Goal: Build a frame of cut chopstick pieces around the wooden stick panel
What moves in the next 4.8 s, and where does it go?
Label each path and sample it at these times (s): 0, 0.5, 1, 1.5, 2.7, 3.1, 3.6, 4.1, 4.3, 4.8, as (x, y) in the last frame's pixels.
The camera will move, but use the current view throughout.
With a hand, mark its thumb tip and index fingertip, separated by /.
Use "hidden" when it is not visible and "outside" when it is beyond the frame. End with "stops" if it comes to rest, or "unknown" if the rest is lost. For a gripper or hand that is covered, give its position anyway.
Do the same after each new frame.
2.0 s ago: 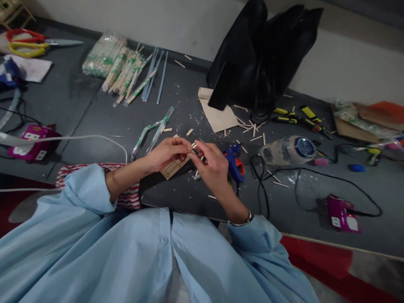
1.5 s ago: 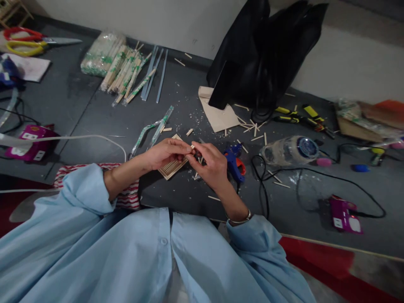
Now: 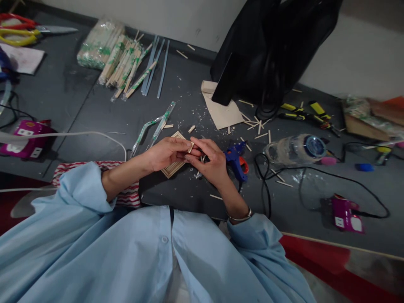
blue hot glue gun: (236, 159) (236, 159) (236, 159) (234, 156) (221, 156) stops
small block of short chopstick pieces: (191, 148) (191, 148) (188, 141) (183, 135) (191, 145) stops
left hand: (194, 145)/(196, 147) (194, 146)/(195, 148) (188, 139)/(195, 139) (181, 132)/(189, 132) (182, 129)/(196, 142) stops
right hand: (186, 155)/(188, 137) (188, 154)/(189, 139) (228, 145)/(226, 134) (232, 164)/(241, 144) (208, 157)/(222, 144) (206, 158)/(222, 146) stops

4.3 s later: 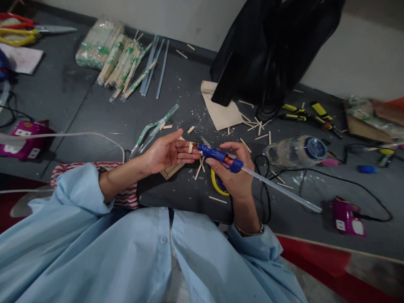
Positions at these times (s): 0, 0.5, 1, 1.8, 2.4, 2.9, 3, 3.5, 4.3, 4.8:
blue hot glue gun: (220, 157) (219, 157) (219, 157) (217, 159) (216, 159) (228, 157) (232, 156) (241, 161) (239, 167) (239, 167)
small block of short chopstick pieces: (191, 147) (190, 147) (190, 146) (189, 144) (189, 143) (188, 144) (188, 144) (184, 136) (167, 114) (159, 106)
left hand: (182, 129)/(195, 146) (182, 129)/(195, 145) (181, 129)/(196, 144) (180, 128)/(194, 143) (179, 127)/(194, 141) (179, 128)/(194, 142) (179, 128)/(194, 141) (175, 120)/(192, 128) (153, 100)/(172, 104) (141, 93)/(161, 98)
right hand: (205, 158)/(220, 148) (205, 158)/(220, 150) (205, 159)/(220, 152) (203, 160)/(217, 156) (203, 160)/(218, 158) (220, 156)/(226, 147) (223, 156)/(231, 145) (225, 163)/(251, 141) (197, 137)/(190, 135) (172, 122)/(170, 123)

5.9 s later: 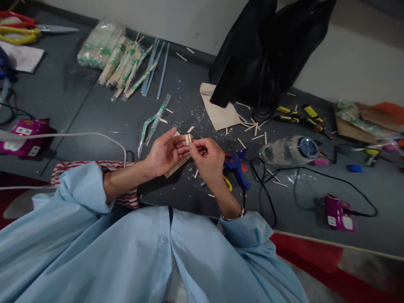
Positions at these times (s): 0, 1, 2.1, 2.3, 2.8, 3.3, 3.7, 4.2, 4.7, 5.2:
left hand: (176, 129)/(191, 135) (179, 130)/(192, 136) (184, 133)/(195, 144) (185, 135)/(195, 144) (187, 139)/(196, 144) (190, 143)/(195, 146) (191, 144)/(194, 146) (195, 145)/(194, 148) stops
right hand: (191, 143)/(192, 148) (189, 145)/(191, 148) (188, 151)/(188, 138) (188, 151)/(188, 140) (187, 151)/(189, 140) (188, 152)/(187, 137) (188, 151)/(187, 138) (189, 152)/(186, 141) (187, 152)/(186, 139) (187, 152)/(186, 143)

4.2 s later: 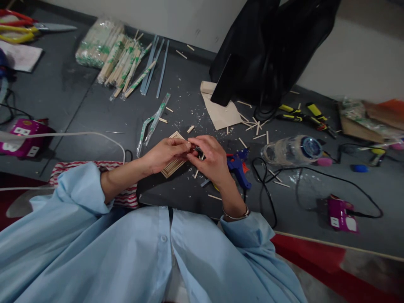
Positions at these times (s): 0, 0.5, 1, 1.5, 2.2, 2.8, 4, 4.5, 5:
small block of short chopstick pieces: hidden hidden hidden (189, 146) (190, 145) (190, 145) (190, 143) (189, 144) (203, 137)
left hand: (195, 145)/(194, 148) (194, 144)/(194, 148) (195, 145)/(194, 149) (193, 142)/(194, 146) (195, 145)/(194, 148) (194, 144)/(195, 147) (193, 139)/(193, 145) (192, 135)/(194, 145) (165, 120)/(169, 121)
right hand: (189, 152)/(186, 141) (187, 152)/(186, 139) (187, 152)/(185, 143) (185, 153)/(186, 134) (186, 152)/(185, 137) (187, 150)/(187, 138) (186, 149)/(187, 134) (186, 149)/(188, 136) (206, 138)/(207, 125)

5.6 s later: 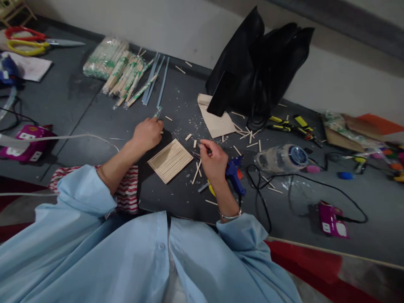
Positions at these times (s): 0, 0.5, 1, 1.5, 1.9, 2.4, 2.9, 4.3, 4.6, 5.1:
small block of short chopstick pieces: (195, 144) (195, 144) (195, 143) (195, 142) (191, 140) (191, 151) (193, 153) (195, 147) hidden hidden
short cut chopstick piece: (169, 118) (169, 118) (169, 118) (169, 118) (169, 118) (169, 118) (169, 118) (169, 118) (169, 118) (178, 127)
left hand: (157, 132)/(160, 130) (157, 133)/(160, 132) (164, 129)/(167, 129) (174, 133)/(178, 135) (184, 141)/(186, 137) (190, 148)/(188, 146) (192, 153)/(191, 150) (160, 130)/(161, 133) (160, 134)/(160, 136) (158, 139)/(159, 135)
right hand: (202, 144)/(198, 141) (212, 138)/(207, 139) (193, 143)/(198, 145) (198, 139)/(197, 137) (192, 141)/(191, 141) (191, 154)/(191, 147) (196, 154)/(193, 150) (198, 147)/(196, 147) (188, 139)/(187, 141) (169, 115)/(167, 114)

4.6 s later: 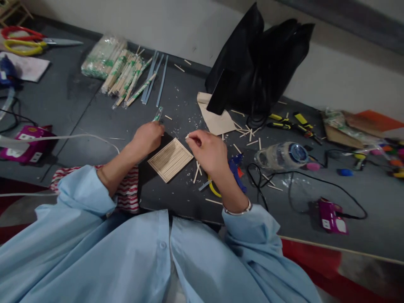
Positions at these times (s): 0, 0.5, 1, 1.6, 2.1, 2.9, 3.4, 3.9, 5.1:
short cut chopstick piece: (168, 117) (178, 126) (189, 136) (187, 139) (189, 137) (187, 147) (187, 148) hidden hidden
short cut chopstick piece: (163, 134) (163, 134) (163, 134) (165, 144) (185, 144) (185, 149) (186, 146) (187, 147) (191, 148)
left hand: (160, 134)/(160, 136) (158, 139)/(159, 134) (164, 127)/(167, 129) (159, 139)/(160, 144) (186, 142)/(182, 140) (187, 149)/(189, 146) (189, 145)/(186, 146) (187, 143)/(187, 145) (183, 145)/(186, 145)
right hand: (189, 138)/(187, 140) (169, 114)/(167, 113) (187, 137)/(188, 140) (185, 144)/(185, 136) (190, 139)/(191, 132) (188, 143)/(189, 142) (188, 145)/(188, 144) (191, 146)/(192, 141) (194, 139)/(197, 134)

